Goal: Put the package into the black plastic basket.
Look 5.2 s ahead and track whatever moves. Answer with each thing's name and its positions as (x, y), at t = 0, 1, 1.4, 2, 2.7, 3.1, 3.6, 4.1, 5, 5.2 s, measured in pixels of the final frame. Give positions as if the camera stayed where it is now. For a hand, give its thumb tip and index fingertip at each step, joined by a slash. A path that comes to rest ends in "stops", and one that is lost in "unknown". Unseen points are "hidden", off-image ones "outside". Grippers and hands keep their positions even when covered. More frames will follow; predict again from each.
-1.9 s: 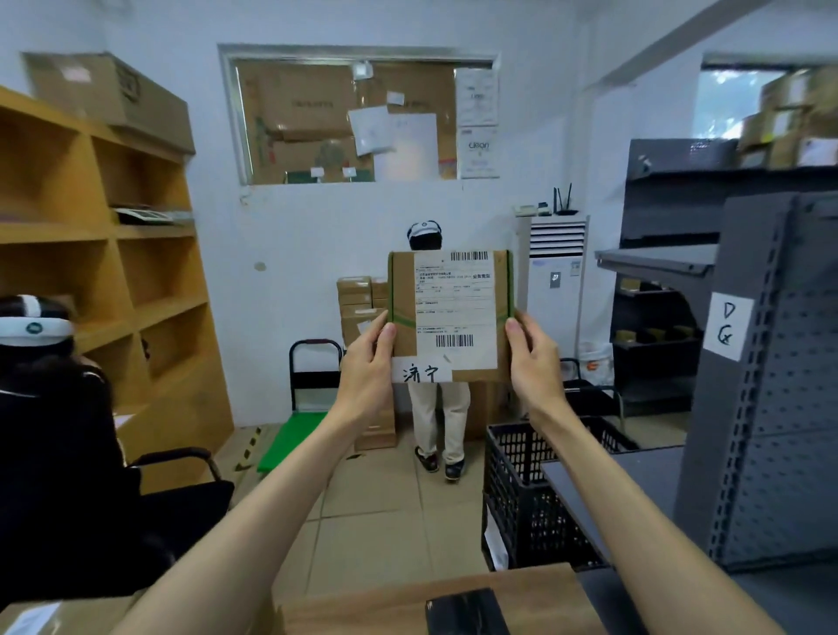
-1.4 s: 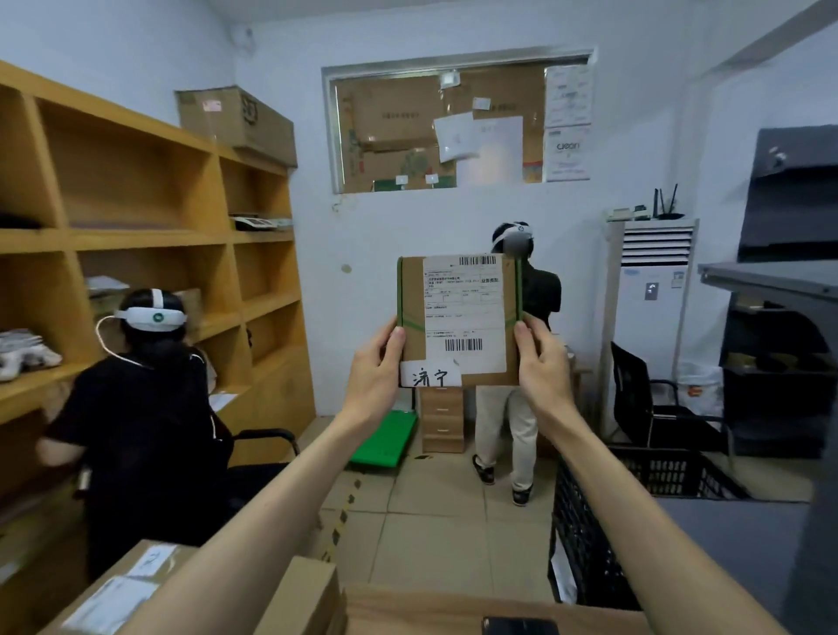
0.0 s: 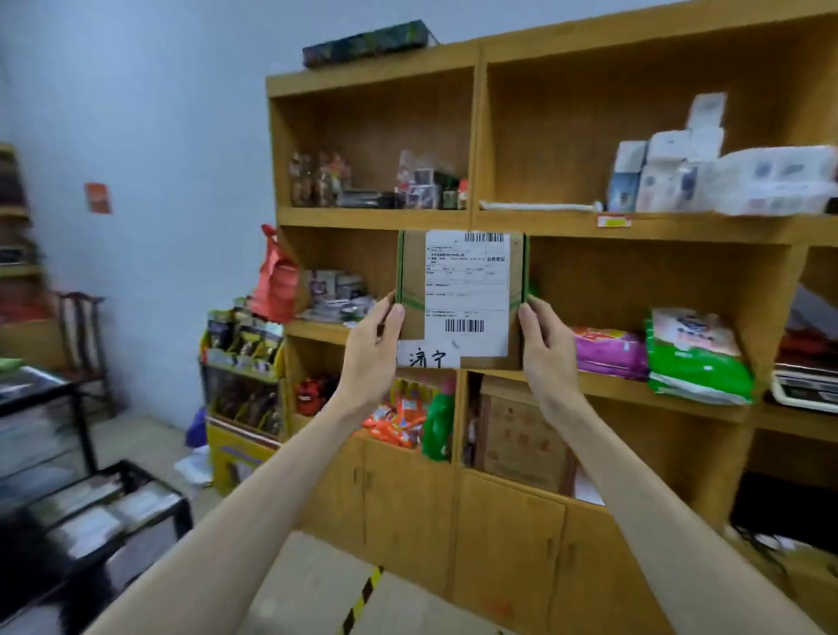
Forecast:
brown cardboard package with green edges: (461, 300) (155, 300) (135, 311) (73, 298) (48, 320) (45, 342) (81, 441) (115, 489) (125, 501) (127, 504)
left hand: (397, 308)/(402, 293) (104, 314)/(112, 306) (90, 323)/(97, 315) (26, 307)/(26, 295) (10, 325)/(9, 318) (14, 344)/(8, 342) (49, 445)/(45, 449) (86, 494)/(83, 498) (111, 506)/(107, 506) (115, 510)/(109, 507)
right hand: (521, 309)/(516, 295) (212, 296)/(197, 292) (189, 305)/(176, 301) (123, 293)/(112, 290) (88, 311)/(78, 311) (79, 331)/(72, 334) (104, 420)/(104, 428) (135, 467)/(136, 475) (142, 486)/(139, 486) (145, 495)/(142, 494)

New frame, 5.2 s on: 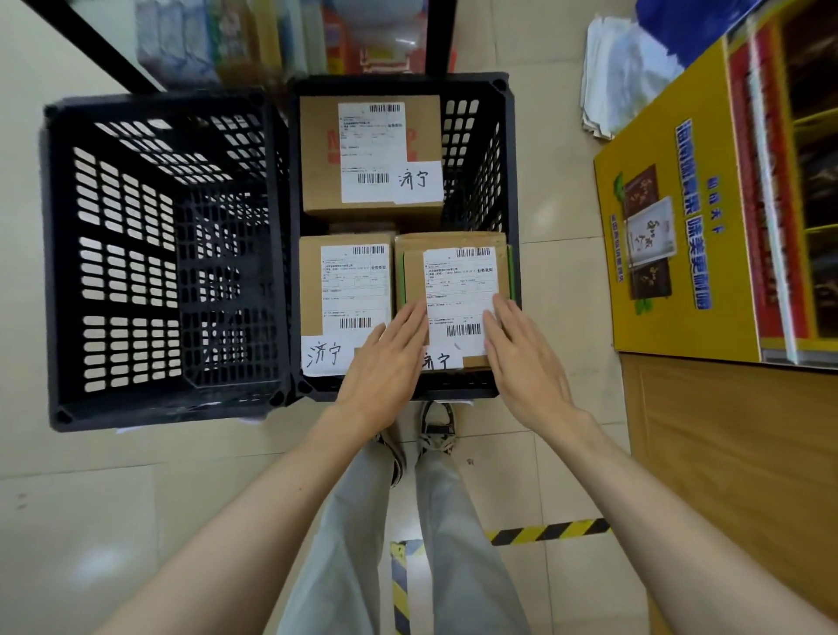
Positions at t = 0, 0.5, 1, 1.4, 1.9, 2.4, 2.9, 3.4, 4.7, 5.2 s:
left hand: (422, 346)/(424, 306) (366, 203)/(359, 168) unknown
right hand: (491, 341)/(492, 310) (481, 177)/(487, 179) unknown

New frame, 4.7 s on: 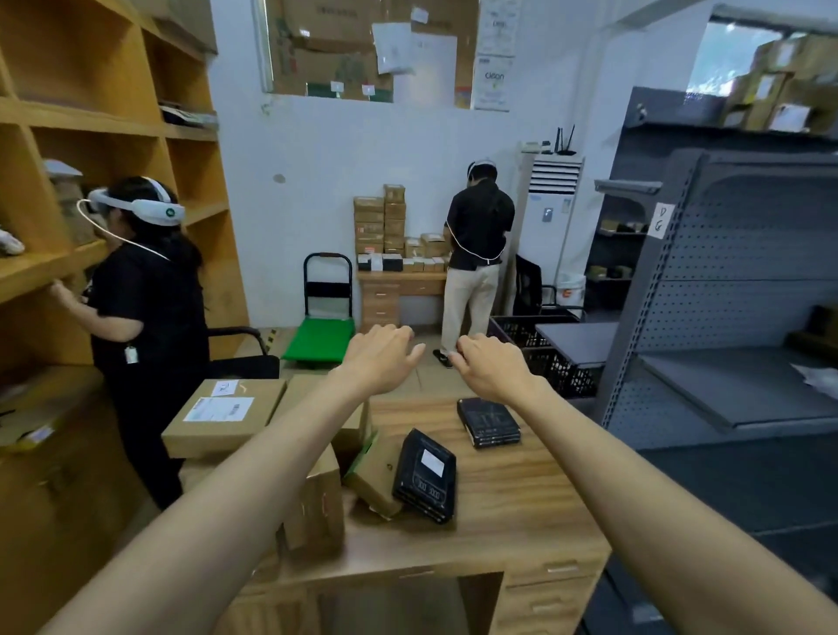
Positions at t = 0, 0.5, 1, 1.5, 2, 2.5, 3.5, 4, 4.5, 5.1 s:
black coffee scale box with shipping label: (426, 475) (426, 475) (426, 475) (427, 475) (467, 487) (503, 486) (476, 474) (476, 482) (481, 415) (498, 245)
left hand: (424, 341)/(408, 337) (426, 352)/(413, 348) (417, 391)/(406, 390) (418, 448)/(407, 447) (448, 464)/(444, 467) (480, 470)/(478, 465) (454, 448)/(451, 438) (451, 462)/(456, 469) (458, 403)/(463, 402) (471, 241)/(467, 235)
right hand: (450, 349)/(465, 355) (447, 356)/(454, 361) (452, 389)/(458, 401) (448, 458)/(454, 467) (482, 470)/(490, 479) (522, 468)/(526, 469) (497, 471)/(500, 478) (493, 468)/(498, 482) (501, 407)/(505, 410) (527, 245)/(523, 242)

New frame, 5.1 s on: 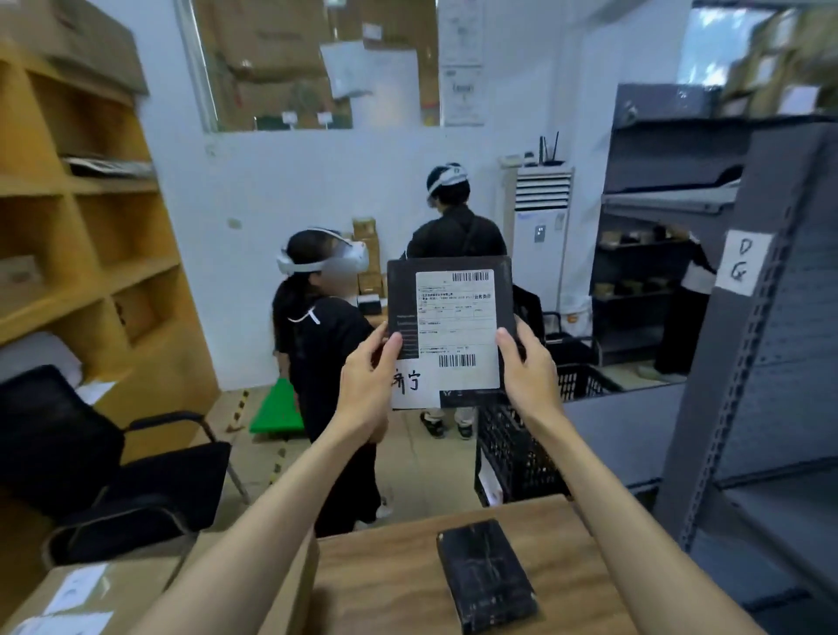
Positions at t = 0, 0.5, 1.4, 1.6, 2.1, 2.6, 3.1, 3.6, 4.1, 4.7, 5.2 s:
black coffee scale box with shipping label: (450, 333) (444, 296) outside outside hidden hidden hidden hidden hidden hidden hidden
left hand: (397, 333)/(396, 318) (389, 293)/(381, 281) outside outside unknown
right hand: (502, 330)/(496, 321) (498, 296)/(500, 277) (28, 316)/(34, 295) outside unknown

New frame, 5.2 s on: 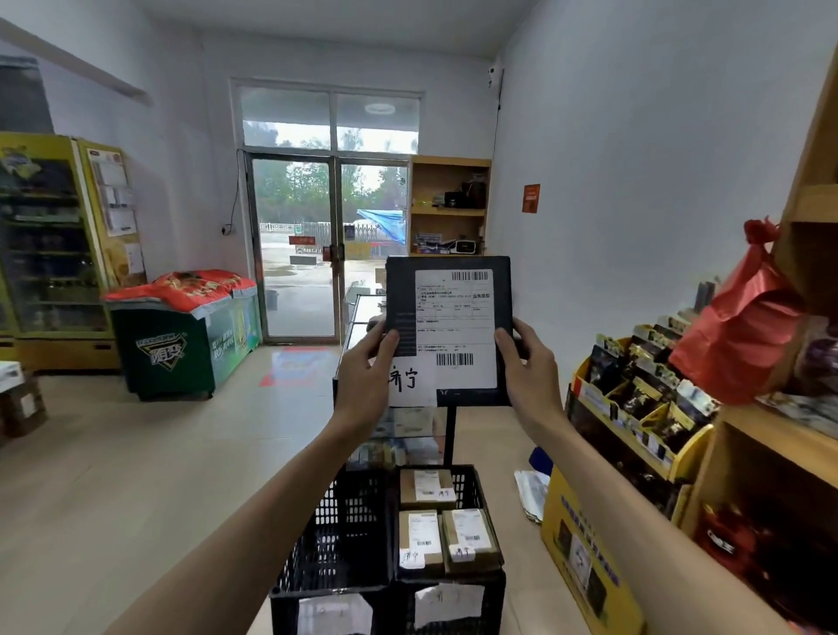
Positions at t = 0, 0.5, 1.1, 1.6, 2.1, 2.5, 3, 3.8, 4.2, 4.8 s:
black coffee scale box with shipping label: (449, 331) (426, 304) (433, 296) (430, 302) (420, 370) (422, 437) (422, 471) stops
left hand: (393, 332)/(398, 317) (387, 305)/(394, 292) (402, 295)/(409, 288) (405, 301)/(408, 297) (400, 367)/(397, 369) (401, 432)/(398, 434) (404, 467)/(401, 470) (409, 471)/(406, 465) (409, 483)/(408, 477) (409, 439)/(404, 441)
right hand: (502, 331)/(501, 313) (463, 305)/(464, 294) (459, 295)/(463, 289) (451, 301)/(451, 297) (438, 366)/(440, 367) (439, 433)/(444, 434) (439, 465)/(442, 467) (436, 468)/(437, 467) (430, 479)/(430, 476) (428, 431)/(430, 437)

